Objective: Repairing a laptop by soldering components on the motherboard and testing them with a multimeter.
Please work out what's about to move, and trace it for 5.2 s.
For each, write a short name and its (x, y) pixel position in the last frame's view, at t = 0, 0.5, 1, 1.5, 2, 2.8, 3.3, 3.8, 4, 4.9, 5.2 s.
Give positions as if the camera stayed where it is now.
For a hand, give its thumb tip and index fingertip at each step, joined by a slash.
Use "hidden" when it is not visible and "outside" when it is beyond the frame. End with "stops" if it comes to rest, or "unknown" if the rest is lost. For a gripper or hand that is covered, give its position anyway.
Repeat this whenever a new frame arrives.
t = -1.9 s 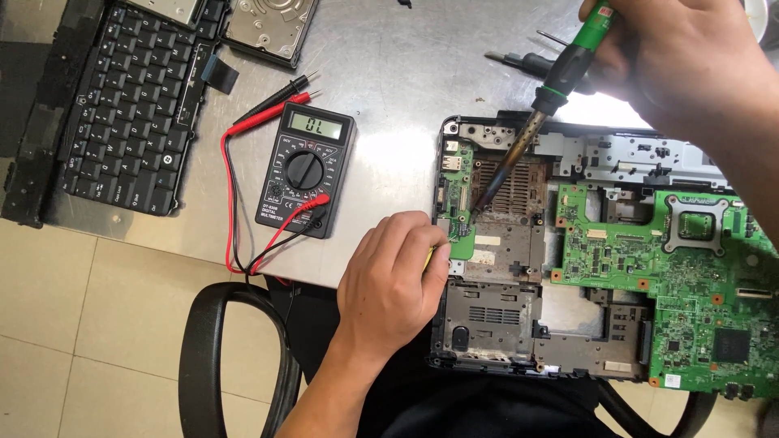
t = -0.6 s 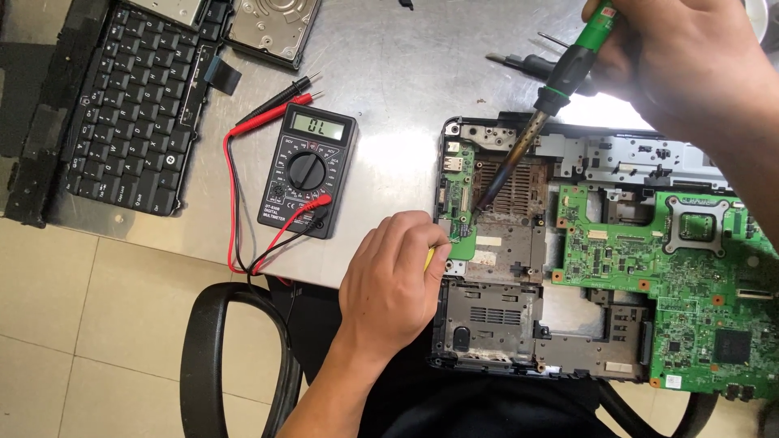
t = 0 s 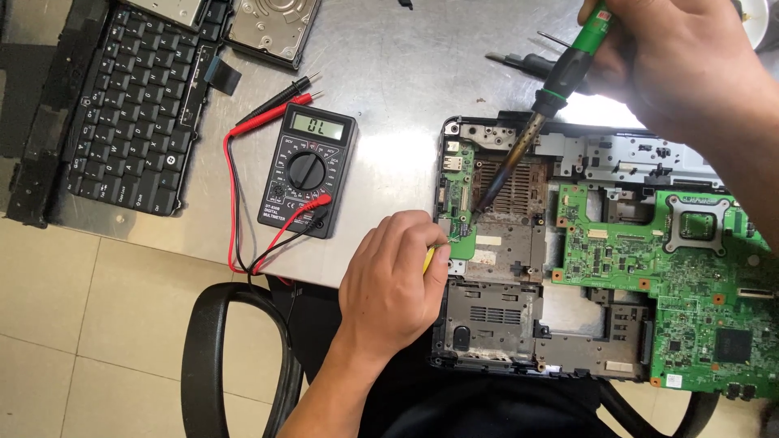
green and black soldering iron: (549, 101) (569, 106) (559, 117) (555, 118) (554, 117) (549, 116) (541, 112) (536, 110) (534, 110) (640, 118) outside
yellow spool of solder wire: (427, 259) (429, 259) (437, 259) (444, 257) hidden hidden (420, 261) (423, 264) (422, 265) (414, 263) (416, 269)
left hand: (441, 246)/(438, 238) (448, 245)/(446, 241) (455, 240)/(453, 235) (461, 234)/(457, 232) (459, 240)/(457, 238) (455, 243)/(454, 240) (439, 242)/(435, 238) (441, 248)/(436, 242) stops
right hand: (600, 58)/(599, 33) (630, 53)/(628, 46) outside/(608, 44) outside/(604, 49) outside/(605, 49) outside/(601, 50) outside/(587, 48) outside/(578, 45) outside/(577, 44) outside/(727, 51) outside

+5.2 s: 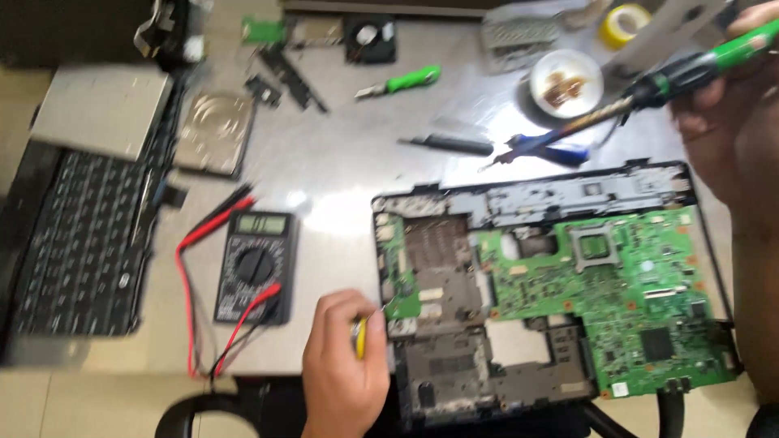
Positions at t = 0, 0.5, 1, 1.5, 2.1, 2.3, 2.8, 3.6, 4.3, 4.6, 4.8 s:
green and black soldering iron: (649, 91) (731, 76) (674, 95) stops
yellow spool of solder wire: (359, 337) (338, 323) (336, 308) (336, 311) (337, 311) (337, 312) (337, 311) (338, 311) (338, 308) (347, 305) (350, 306)
left hand: (372, 315)/(371, 311) (362, 295)/(348, 302) (349, 287)/(336, 307) (350, 293)/(335, 310) (352, 290)/(338, 312) (351, 290)/(336, 311) (353, 291)/(338, 313) (353, 290)/(338, 310) (355, 284)/(338, 288) (363, 278)/(350, 285) (367, 278)/(357, 285)
right hand: outside/(735, 38) outside (771, 93)/(742, 91) (765, 93)/(736, 94) (763, 94)/(735, 94) (762, 94)/(738, 94) stops

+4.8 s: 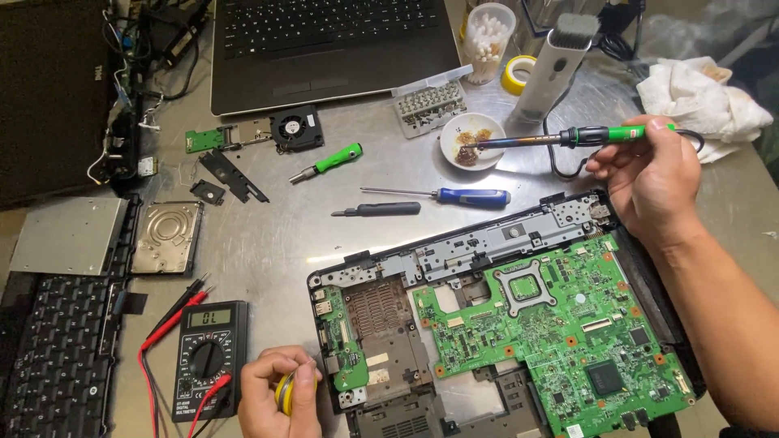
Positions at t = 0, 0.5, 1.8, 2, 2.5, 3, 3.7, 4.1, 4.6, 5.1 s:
green and black soldering iron: (572, 137) (571, 140) (426, 266) (409, 269) (401, 257) (404, 252) (399, 251) (398, 252) (393, 250) (369, 250)
yellow spool of solder wire: (288, 393) (288, 401) (288, 419) (290, 416) (302, 405) (305, 401) (309, 401) (309, 401) (310, 400) (301, 404)
left hand: (304, 362)/(296, 370) (303, 376)/(297, 376) (299, 393)/(300, 395) (307, 392)/(309, 393) (317, 380)/(316, 382) (318, 378)/(317, 379) (320, 377)/(318, 379) (320, 378)/(319, 379) (321, 377)/(320, 378) (311, 380)/(311, 380)
right hand: (650, 123)/(630, 126) (648, 125)/(627, 129) (458, 192)/(450, 217) (424, 190)/(432, 224) (406, 180)/(411, 209) (405, 174)/(411, 203) (396, 172)/(402, 203) (395, 171)/(402, 205) (389, 168)/(402, 205) (351, 174)/(374, 207)

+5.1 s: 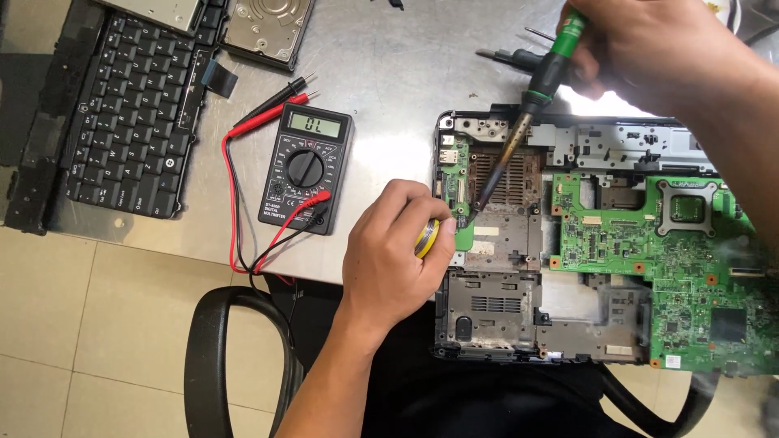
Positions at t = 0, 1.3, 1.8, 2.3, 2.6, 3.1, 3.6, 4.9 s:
green and black soldering iron: (536, 100) (554, 89) (622, 177) (685, 258) (660, 246) (653, 249) (645, 209) (597, 153)
yellow spool of solder wire: (426, 238) (419, 237) (404, 234) (407, 228) (419, 231) stops
left hand: (445, 217)/(443, 218) (439, 218)/(436, 214) (423, 210)/(421, 213) (428, 206)/(422, 211) (437, 209)/(427, 217) (440, 213)/(427, 219) (441, 215)/(431, 216) (432, 212)/(428, 216)
right hand: outside/(581, 37) outside/(608, 45) unknown

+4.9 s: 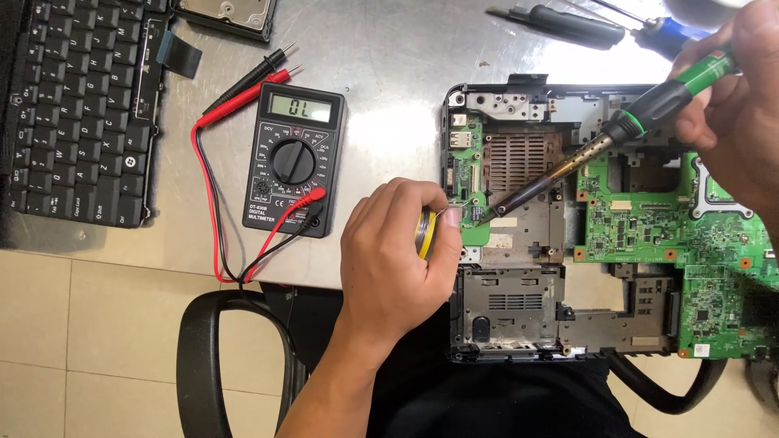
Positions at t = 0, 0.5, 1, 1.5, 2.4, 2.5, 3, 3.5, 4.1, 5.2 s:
green and black soldering iron: (624, 127) (616, 106) (622, 87) (600, 86) (552, 76) (550, 74) (552, 61) (544, 64) (539, 70) (546, 51)
right hand: (758, 25)/(689, 79) outside/(681, 50) outside/(701, 73) outside/(654, 24) (616, 5)/(603, 27) (606, 18)/(610, 38) (593, 2)/(594, 36) outside (591, 11)/(587, 1) outside

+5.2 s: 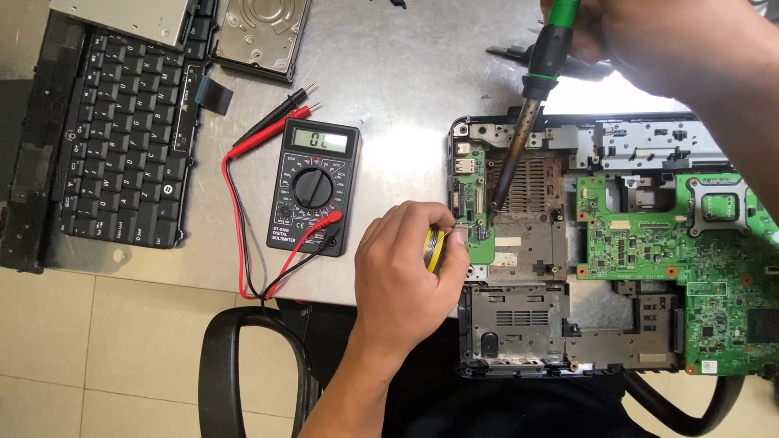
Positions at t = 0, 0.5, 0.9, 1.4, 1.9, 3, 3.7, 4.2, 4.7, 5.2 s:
green and black soldering iron: (538, 86) (537, 93) (535, 99) (540, 94) (534, 91) (535, 87) (646, 129) (658, 180) (651, 186) (644, 183)
yellow spool of solder wire: (435, 249) (434, 250) (435, 250) (436, 250) (436, 250) (436, 250) (441, 256) (456, 261) stops
left hand: (449, 231)/(445, 231) (450, 231)/(446, 231) (450, 231)/(446, 231) (459, 232)/(446, 231) (459, 233)/(447, 231) (459, 233)/(447, 231) (461, 238)/(460, 239) (480, 243)/(474, 240) stops
right hand: outside/(572, 34) (581, 24)/(569, 46) (577, 51)/(565, 37) (576, 30)/(567, 44) outside/(570, 39) outside/(572, 30) outside/(732, 48) outside outside outside

